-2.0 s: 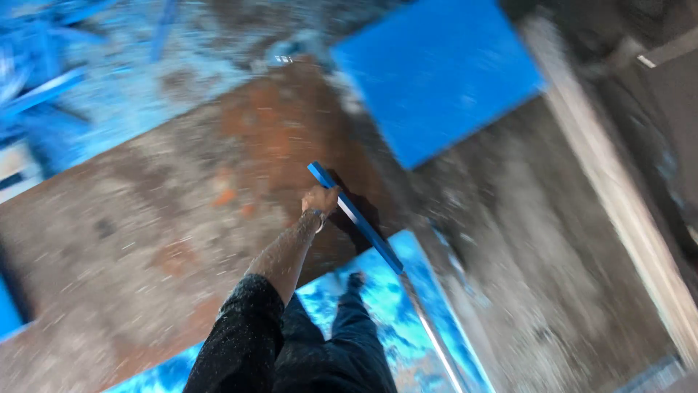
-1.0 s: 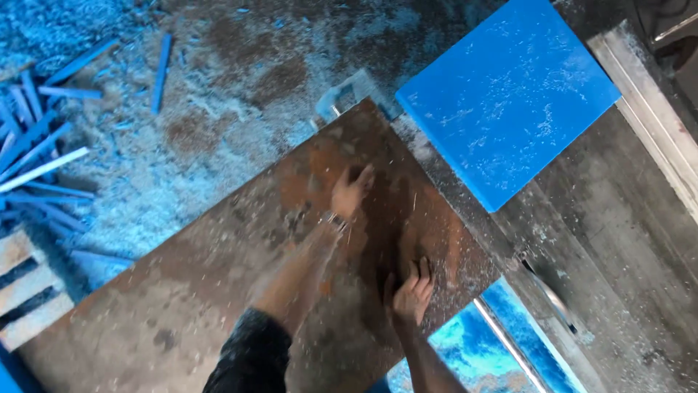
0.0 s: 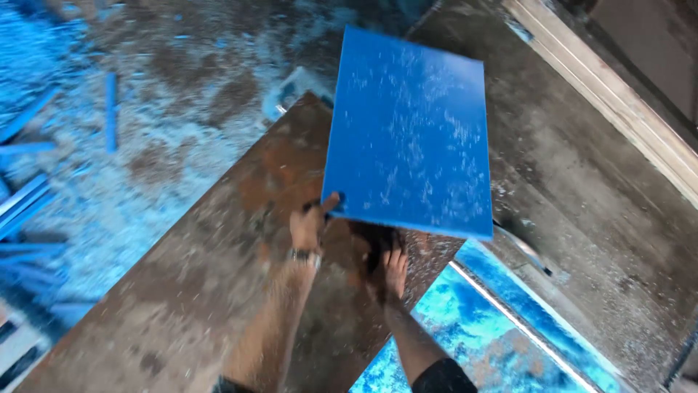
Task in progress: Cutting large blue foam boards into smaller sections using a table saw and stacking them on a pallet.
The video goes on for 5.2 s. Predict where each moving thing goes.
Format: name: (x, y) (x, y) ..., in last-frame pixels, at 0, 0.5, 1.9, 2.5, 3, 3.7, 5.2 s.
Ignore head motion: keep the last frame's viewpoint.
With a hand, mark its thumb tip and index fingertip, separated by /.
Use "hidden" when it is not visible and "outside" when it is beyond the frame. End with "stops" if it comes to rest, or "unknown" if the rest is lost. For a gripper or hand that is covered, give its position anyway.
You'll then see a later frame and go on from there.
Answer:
small blue rectangular board: (409, 136) (314, 349) outside outside outside outside outside
left hand: (334, 196)/(328, 202) outside outside outside outside outside outside
right hand: (366, 270)/(389, 243) (432, 358)/(406, 360) outside/(358, 383) outside outside (336, 356)/(361, 345) unknown

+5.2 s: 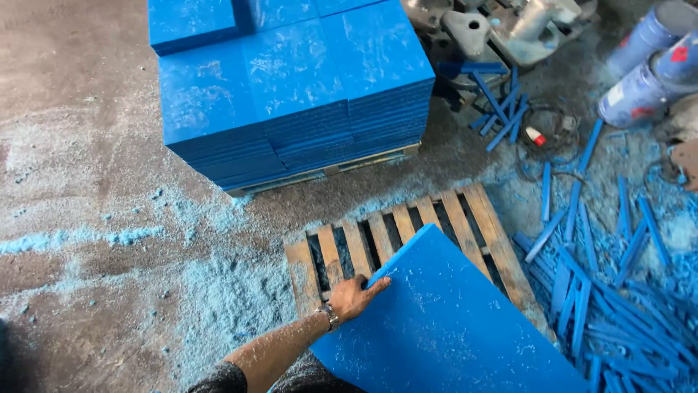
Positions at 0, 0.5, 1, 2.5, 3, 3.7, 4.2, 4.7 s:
small blue rectangular board: (447, 327) (488, 175) (484, 134) (366, 97) (294, 58) (267, 61) (265, 74) (242, 83)
left hand: (386, 284)/(365, 286) (413, 155)/(391, 175) (421, 116)/(397, 145) (362, 37)/(353, 53) (256, 91)/(244, 101) (254, 98)/(225, 102) (260, 116)/(239, 126) (247, 124)/(232, 139)

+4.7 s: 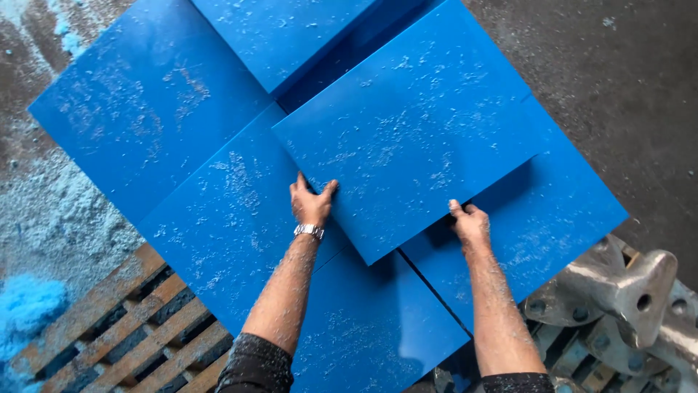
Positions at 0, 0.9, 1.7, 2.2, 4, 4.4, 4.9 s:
small blue rectangular board: (409, 131) (397, 130) (482, 101) (482, 101) hidden hidden hidden
left hand: (335, 183)/(302, 173) (334, 179)/(299, 172) (289, 284)/(280, 275) outside outside outside outside
right hand: (451, 201)/(452, 210) (449, 174)/(462, 180) (396, 317)/(416, 287) (364, 330)/(384, 316) unknown

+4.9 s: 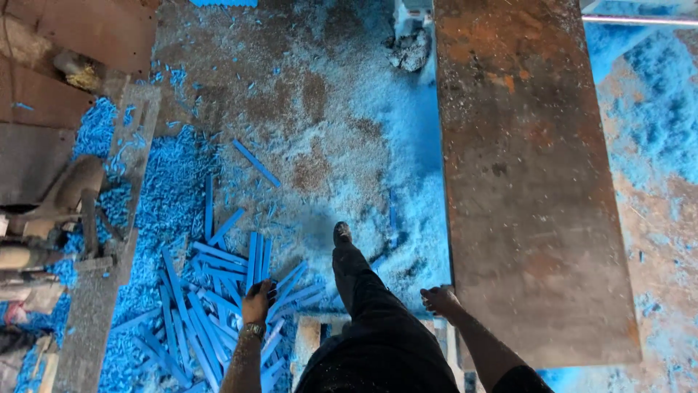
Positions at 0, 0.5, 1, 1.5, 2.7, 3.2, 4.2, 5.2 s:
long blue board: hidden hidden hidden hidden hidden hidden outside (169, 38)
left hand: (267, 283)/(271, 284) (259, 245)/(263, 253) (243, 125)/(247, 129) (250, 95)/(250, 105) (266, 74)/(266, 84) (262, 81)/(262, 91) (207, 41)/(212, 18) (110, 50)/(121, 76)
right hand: (419, 290)/(422, 300) (384, 177)/(385, 185) (388, 93)/(390, 102) (393, 46)/(394, 63) (403, 94)/(412, 101) (400, 18)/(411, 11) (214, 32)/(208, 37) (289, 28)/(295, 38)

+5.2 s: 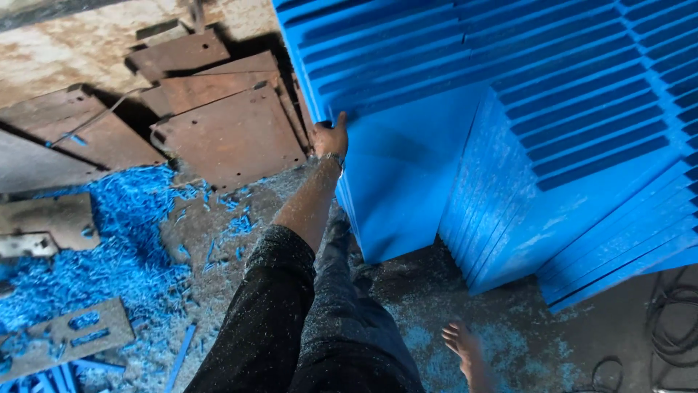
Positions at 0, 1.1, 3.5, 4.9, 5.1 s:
long blue board: (404, 164) (394, 119) outside outside outside
left hand: (346, 113)/(324, 123) (338, 113)/(330, 125) outside outside outside
right hand: (459, 320)/(449, 324) (393, 101)/(398, 76) (182, 383)/(205, 386) outside outside

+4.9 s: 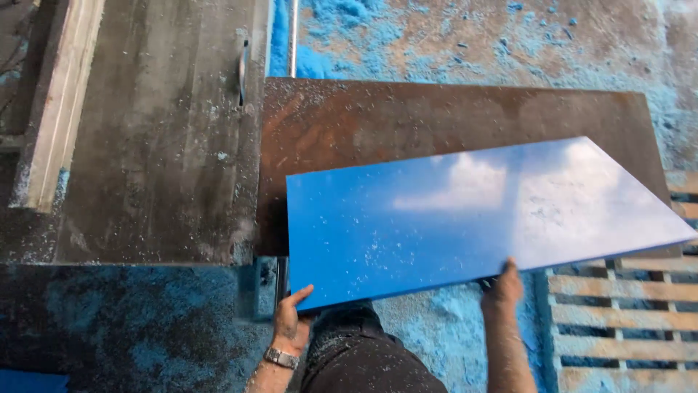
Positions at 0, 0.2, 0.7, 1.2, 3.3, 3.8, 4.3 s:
long blue board: (480, 221) (451, 195) (427, 143) (339, 181) stops
left hand: (310, 290)/(312, 288) (288, 262)/(292, 263) (279, 209)/(280, 213) (384, 185)/(372, 176) (568, 149)/(558, 160) (496, 72)/(495, 78) (394, 111)/(397, 110)
right hand: (513, 259)/(501, 259) (516, 242)/(506, 246) (471, 202)/(466, 217) (454, 257)/(457, 271) unknown

